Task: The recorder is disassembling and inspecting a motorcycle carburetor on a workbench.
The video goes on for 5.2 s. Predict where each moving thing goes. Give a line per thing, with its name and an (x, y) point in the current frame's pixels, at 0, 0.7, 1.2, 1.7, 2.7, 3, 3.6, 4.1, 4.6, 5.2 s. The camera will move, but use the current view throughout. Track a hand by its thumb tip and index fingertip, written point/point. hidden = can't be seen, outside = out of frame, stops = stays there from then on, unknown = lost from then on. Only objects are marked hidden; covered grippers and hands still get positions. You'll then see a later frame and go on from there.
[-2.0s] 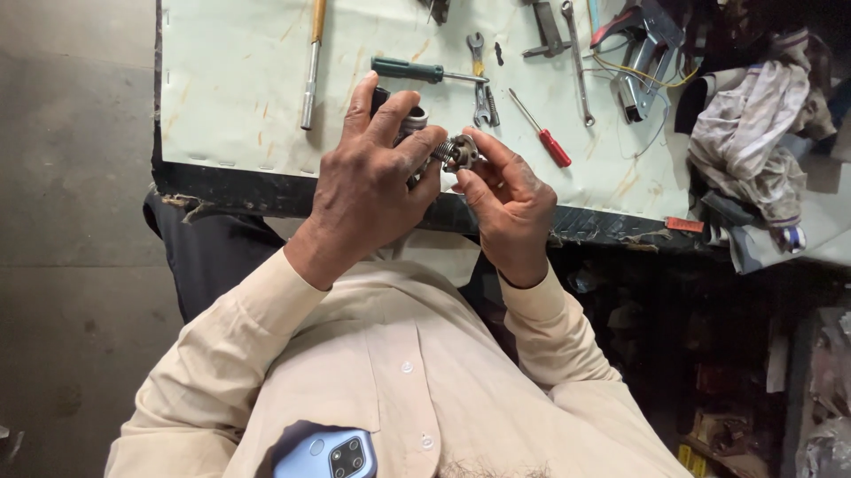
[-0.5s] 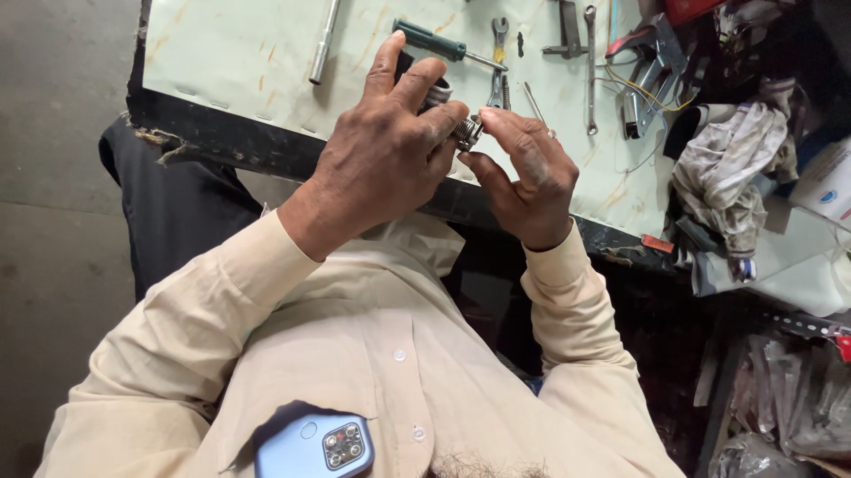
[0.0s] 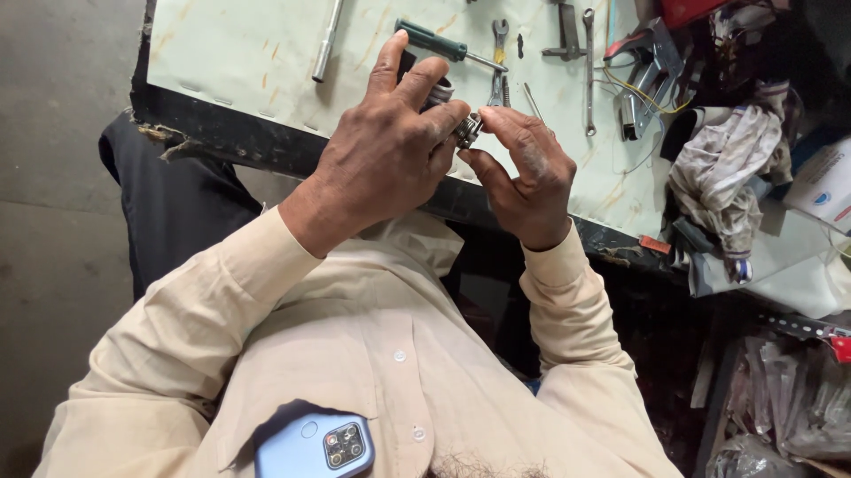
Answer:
metal carburetor body with spring: (423, 113) (428, 116) (429, 117) (430, 119) (431, 115) (430, 117) (431, 137) (434, 146) (442, 154) (440, 154)
small metal throttle lever: (471, 129) (477, 132) (477, 139) (477, 137) (474, 131) (468, 138) (471, 158) (467, 180) (472, 194) (466, 199)
left hand: (446, 135)/(463, 103) (453, 154)/(464, 107) (465, 162)/(462, 113) (463, 162)/(464, 117) (463, 152)/(463, 115) (463, 154)/(465, 116) (455, 173)/(447, 86) (463, 192)/(445, 120) (468, 208)/(453, 139) (468, 213)/(453, 138)
right hand: (463, 152)/(484, 112) (475, 138)/(485, 119) (485, 130)/(479, 138) (473, 139)/(485, 131) (468, 132)/(472, 142) (475, 132)/(476, 144) (452, 168)/(478, 141) (441, 191)/(475, 158) (451, 200)/(472, 178) (434, 217)/(482, 172)

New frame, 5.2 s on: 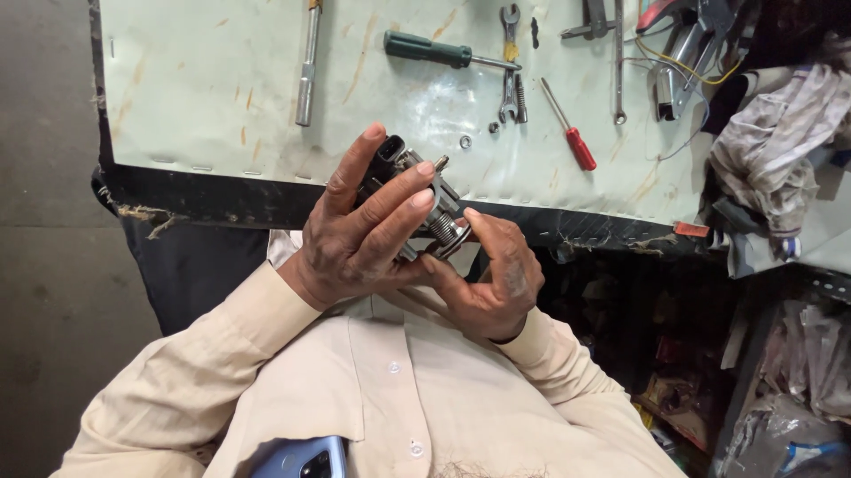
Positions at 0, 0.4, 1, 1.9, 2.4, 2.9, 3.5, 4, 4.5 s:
metal carburetor body with spring: (418, 202) (419, 194) (436, 169) (425, 142) (427, 141) (431, 138) (432, 139) (428, 137) (425, 137)
small metal throttle lever: (455, 240) (467, 230) (485, 176) (470, 145) (478, 145) (516, 154) (521, 147) (506, 147) (503, 142)
left hand: (456, 261)/(429, 194) (457, 244)/(443, 183) (460, 204)/(470, 119) (424, 185)/(464, 100) (438, 186)/(464, 120) (433, 185)/(464, 108) (451, 188)/(464, 104) (447, 171)/(449, 113) (445, 163)/(452, 117)
right hand: (420, 258)/(472, 212) (436, 248)/(474, 209) (518, 152)/(474, 195) (500, 111)/(472, 162) (486, 130)/(486, 141) (504, 179)/(521, 123) (523, 170)/(525, 120) (496, 178)/(514, 123) (490, 176)/(510, 123)

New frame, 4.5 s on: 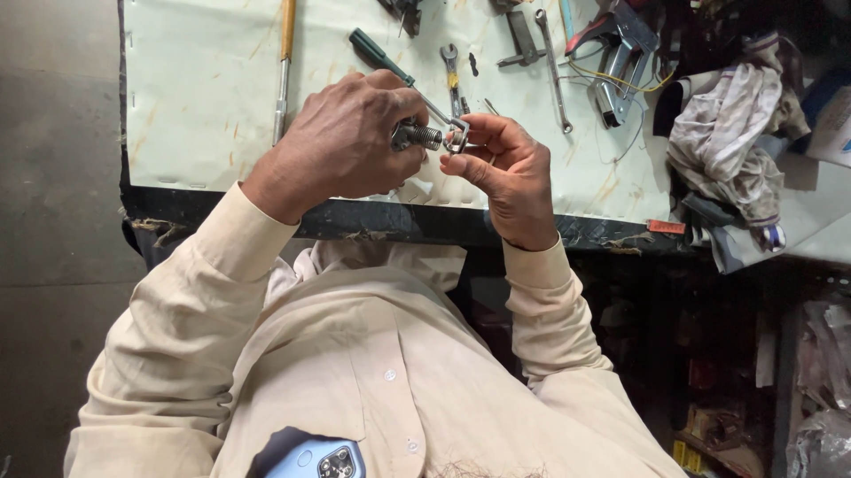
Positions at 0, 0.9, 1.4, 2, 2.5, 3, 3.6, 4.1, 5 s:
metal carburetor body with spring: (394, 139) (394, 136) (395, 134) (398, 136) (399, 146) (390, 159) stops
small metal throttle lever: (457, 135) (445, 136) (443, 133) (451, 137) (477, 154) (453, 151) (439, 148) stops
left hand: (412, 156)/(413, 122) (422, 150)/(418, 121) (422, 143)/(418, 119) (422, 143)/(418, 121) (401, 154)/(407, 124) (408, 149)/(409, 141) (398, 139)/(410, 151) (407, 143)/(407, 153) (411, 143)/(407, 152)
right hand: (452, 162)/(461, 121) (444, 163)/(452, 116) (443, 161)/(451, 114) (451, 165)/(459, 118) (492, 169)/(482, 125) (463, 173)/(460, 126) (442, 173)/(442, 126) (445, 173)/(441, 127) (449, 173)/(438, 129)

